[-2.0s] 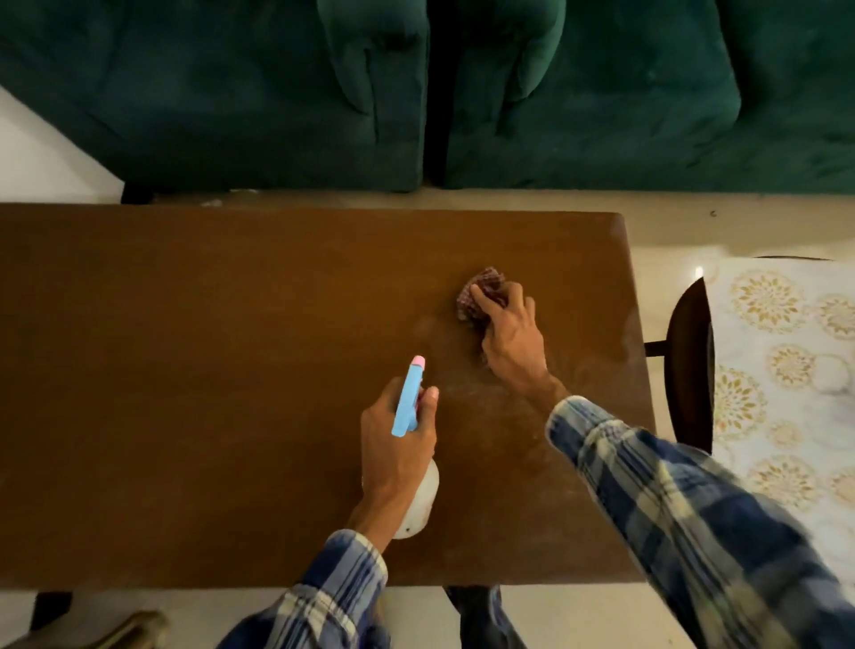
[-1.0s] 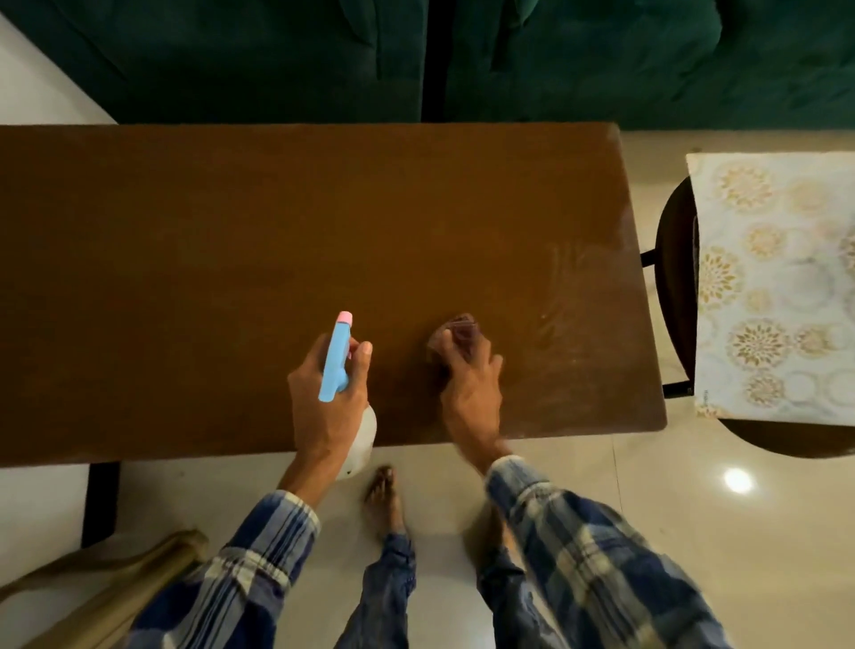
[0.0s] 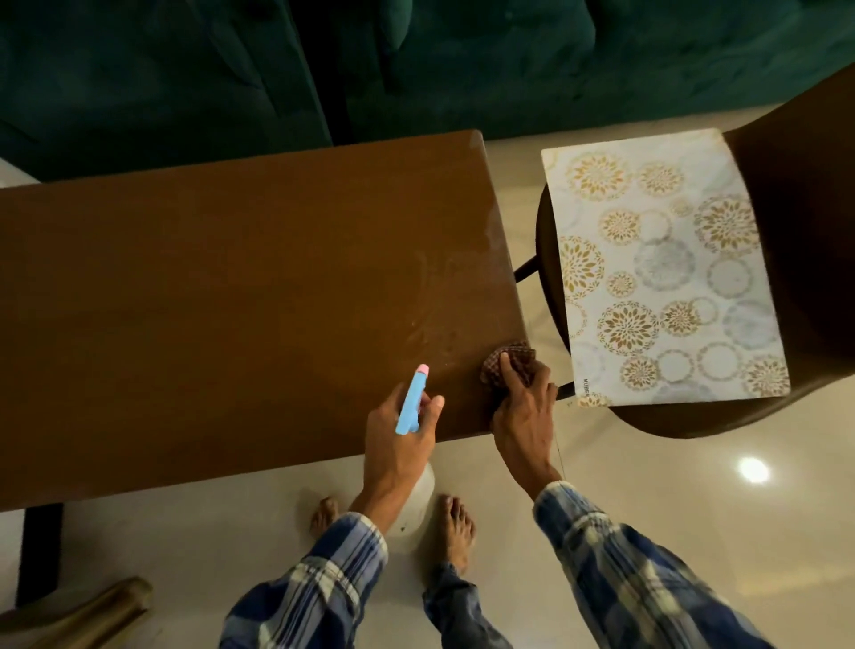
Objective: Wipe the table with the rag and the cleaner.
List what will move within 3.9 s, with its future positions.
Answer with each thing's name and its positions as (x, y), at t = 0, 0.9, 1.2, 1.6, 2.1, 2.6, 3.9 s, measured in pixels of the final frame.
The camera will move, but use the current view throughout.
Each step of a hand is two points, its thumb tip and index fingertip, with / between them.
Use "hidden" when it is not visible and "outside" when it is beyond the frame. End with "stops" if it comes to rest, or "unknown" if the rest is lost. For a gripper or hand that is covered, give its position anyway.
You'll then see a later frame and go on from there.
white spray bottle with blue and pink nozzle: (412, 448) (282, 315) (289, 271) (344, 213) (378, 202) (342, 303) (364, 474)
dark red checkered rag: (509, 367) (417, 255) (463, 248) (426, 186) (470, 157) (490, 289) (486, 405)
left hand: (439, 397)/(427, 395) (309, 266)/(300, 264) (315, 226)/(308, 224) (364, 175)/(356, 173) (399, 162)/(392, 159) (369, 254)/(360, 252) (388, 419)/(377, 413)
right hand: (510, 402)/(507, 360) (421, 288)/(409, 251) (471, 283)/(457, 244) (447, 207)/(417, 178) (487, 177)/(465, 157) (510, 322)/(488, 287) (498, 450)/(478, 402)

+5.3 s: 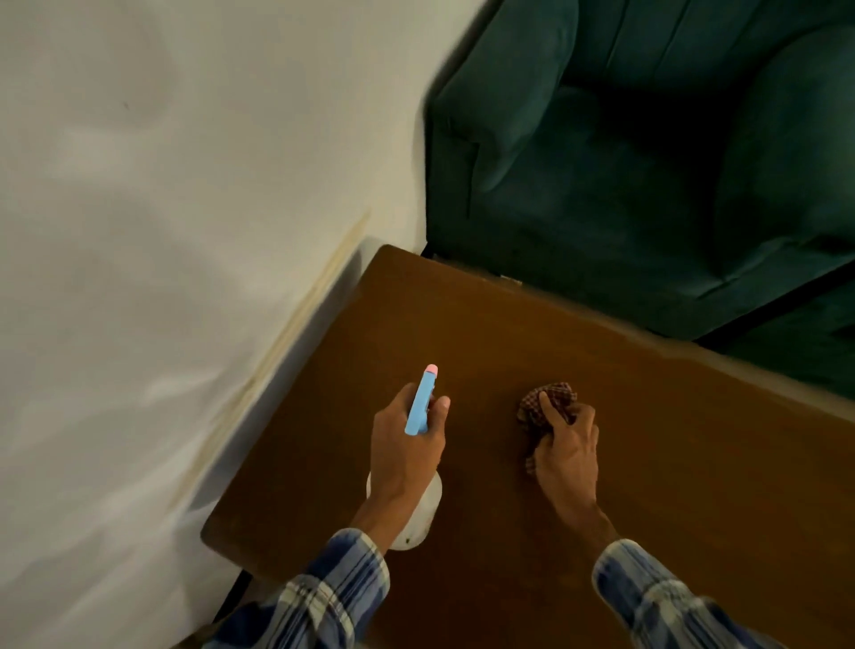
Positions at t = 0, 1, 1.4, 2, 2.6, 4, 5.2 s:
white spray bottle with blue and pink nozzle: (413, 459) (284, 439) (201, 588) (200, 611) (317, 399) outside (480, 546)
dark red checkered rag: (546, 409) (340, 299) (219, 468) (303, 511) (365, 276) (381, 625) (504, 397)
left hand: (447, 397)/(437, 389) (306, 387)/(290, 383) (231, 513)/(195, 518) (227, 535)/(197, 545) (323, 350)/(318, 352) outside (484, 477)/(473, 473)
right hand: (550, 433)/(547, 396) (350, 318)/(333, 289) (229, 504)/(210, 473) (346, 508)/(282, 521) (383, 295)/(359, 269) (431, 606)/(366, 644) (518, 439)/(502, 387)

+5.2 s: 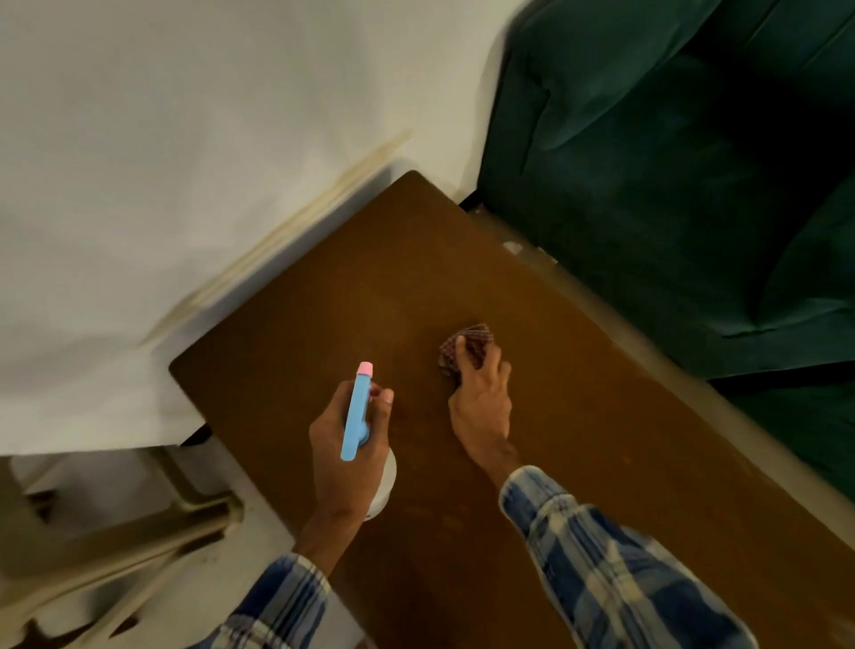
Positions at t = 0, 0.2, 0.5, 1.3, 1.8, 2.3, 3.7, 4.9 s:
white spray bottle with blue and pink nozzle: (362, 448) (301, 498) outside (353, 609) (500, 530) outside outside outside
dark red checkered rag: (466, 349) (363, 407) (313, 481) (435, 426) (638, 391) (424, 523) (710, 463) outside
left hand: (392, 397)/(383, 390) (328, 436)/(316, 437) (229, 562)/(213, 581) (380, 536)/(371, 539) (525, 474)/(522, 470) (388, 616)/(374, 617) outside outside
right hand: (463, 391)/(468, 340) (369, 455)/(352, 404) (346, 501)/(296, 477) (462, 452)/(426, 414) (641, 428)/(640, 381) (433, 568)/(417, 515) (718, 508)/(713, 452) outside

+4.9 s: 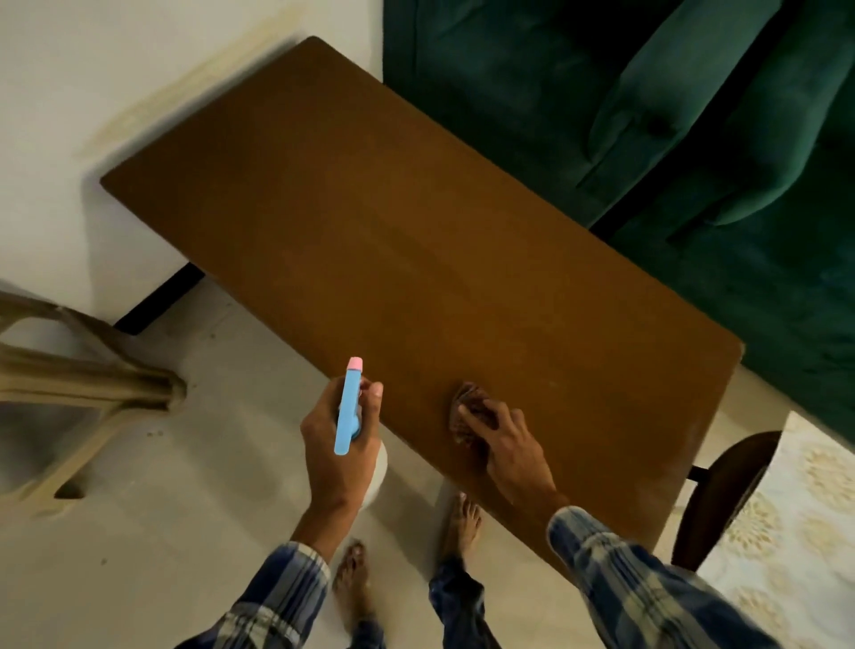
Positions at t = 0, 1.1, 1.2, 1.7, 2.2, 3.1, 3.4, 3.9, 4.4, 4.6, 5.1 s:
white spray bottle with blue and pink nozzle: (355, 439) (563, 281) (550, 263) (500, 190) (610, 258) (543, 325) (477, 333) (491, 374) (620, 436) (661, 441) (686, 362)
dark red checkered rag: (470, 412) (569, 314) (544, 294) (563, 221) (726, 331) (604, 388) (547, 371) (537, 466) (615, 544) (638, 518) (693, 402)
left hand: (379, 388)/(373, 384) (590, 258)/(589, 252) (577, 241)/(574, 234) (527, 181)/(531, 164) (647, 244)/(641, 236) (586, 300)/(578, 290) (519, 313)/(518, 303) (535, 353)/(531, 343) (662, 418)/(652, 409) (703, 424)/(692, 413) (729, 341)/(713, 335)
right hand: (488, 444)/(465, 402) (566, 347)/(567, 302) (546, 320)/(541, 278) (560, 248)/(564, 211) (714, 357)/(731, 325) (605, 425)/(604, 380) (524, 401)/(542, 363) (509, 506)/(536, 459) (609, 595)/(612, 538) (638, 564)/(634, 509) (684, 439)/(690, 397)

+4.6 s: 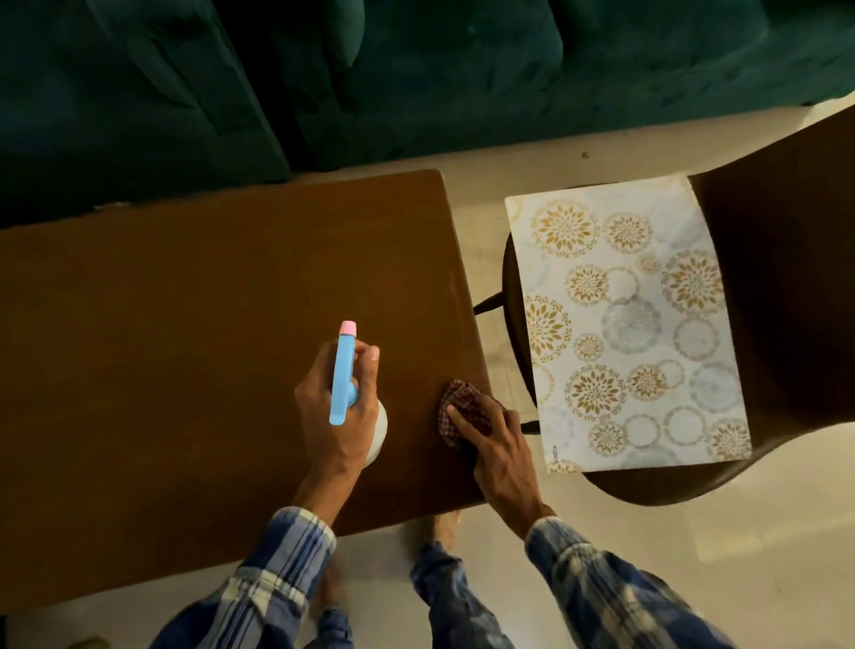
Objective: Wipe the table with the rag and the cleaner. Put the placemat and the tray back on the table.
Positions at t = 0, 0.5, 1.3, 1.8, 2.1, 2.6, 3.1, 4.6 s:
white spray bottle with blue and pink nozzle: (351, 403) (315, 325) (216, 251) (239, 345) (234, 436) (231, 483) (261, 461) (256, 478)
dark red checkered rag: (462, 412) (424, 264) (388, 163) (348, 303) (403, 386) (353, 481) (377, 476) (456, 495)
white placemat with gold floral pattern: (631, 324) (631, 324) (631, 324) (631, 324) (631, 324) (631, 324) (631, 324) (554, 319)
left hand: (374, 350)/(364, 344) (325, 256)/(318, 256) (207, 182)/(187, 168) (230, 284)/(217, 276) (222, 388)/(211, 382) (197, 475)/(202, 452) (292, 482)/(225, 430) (478, 307)/(445, 273)
right hand: (485, 450)/(455, 407) (447, 312)/(425, 271) (428, 201)/(408, 168) (385, 347)/(361, 306) (436, 416)/(414, 374) (401, 497)/(379, 456) (408, 483)/(399, 439) (665, 286)/(696, 251)

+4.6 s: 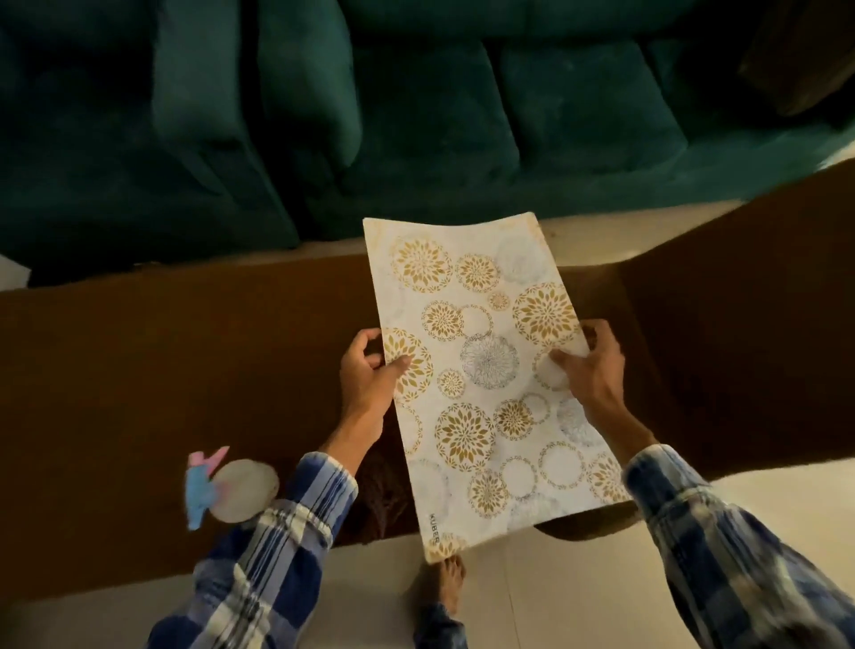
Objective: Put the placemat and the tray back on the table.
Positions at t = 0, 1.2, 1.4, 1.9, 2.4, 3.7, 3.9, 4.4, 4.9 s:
white placemat with gold floral pattern: (489, 372) (204, 401) (205, 405) (216, 404) (202, 405) (136, 403) stops
oval tray with two cups and yellow packets: hidden hidden hidden hidden (351, 386) (527, 391) (527, 390) (378, 398) outside
left hand: (410, 358)/(388, 333) (62, 488)/(51, 485) (49, 500)/(31, 513) (69, 467)/(40, 418) (57, 449)/(32, 404) (493, 387)/(486, 374) (491, 384)/(482, 364) (273, 399)/(274, 357) outside
right hand: (554, 349)/(576, 326) (121, 345)/(95, 327) (128, 352)/(106, 317) (139, 429)/(140, 373) (123, 419)/(136, 363) (572, 390)/(572, 375) (577, 393)/(575, 376) (449, 402)/(438, 380) outside

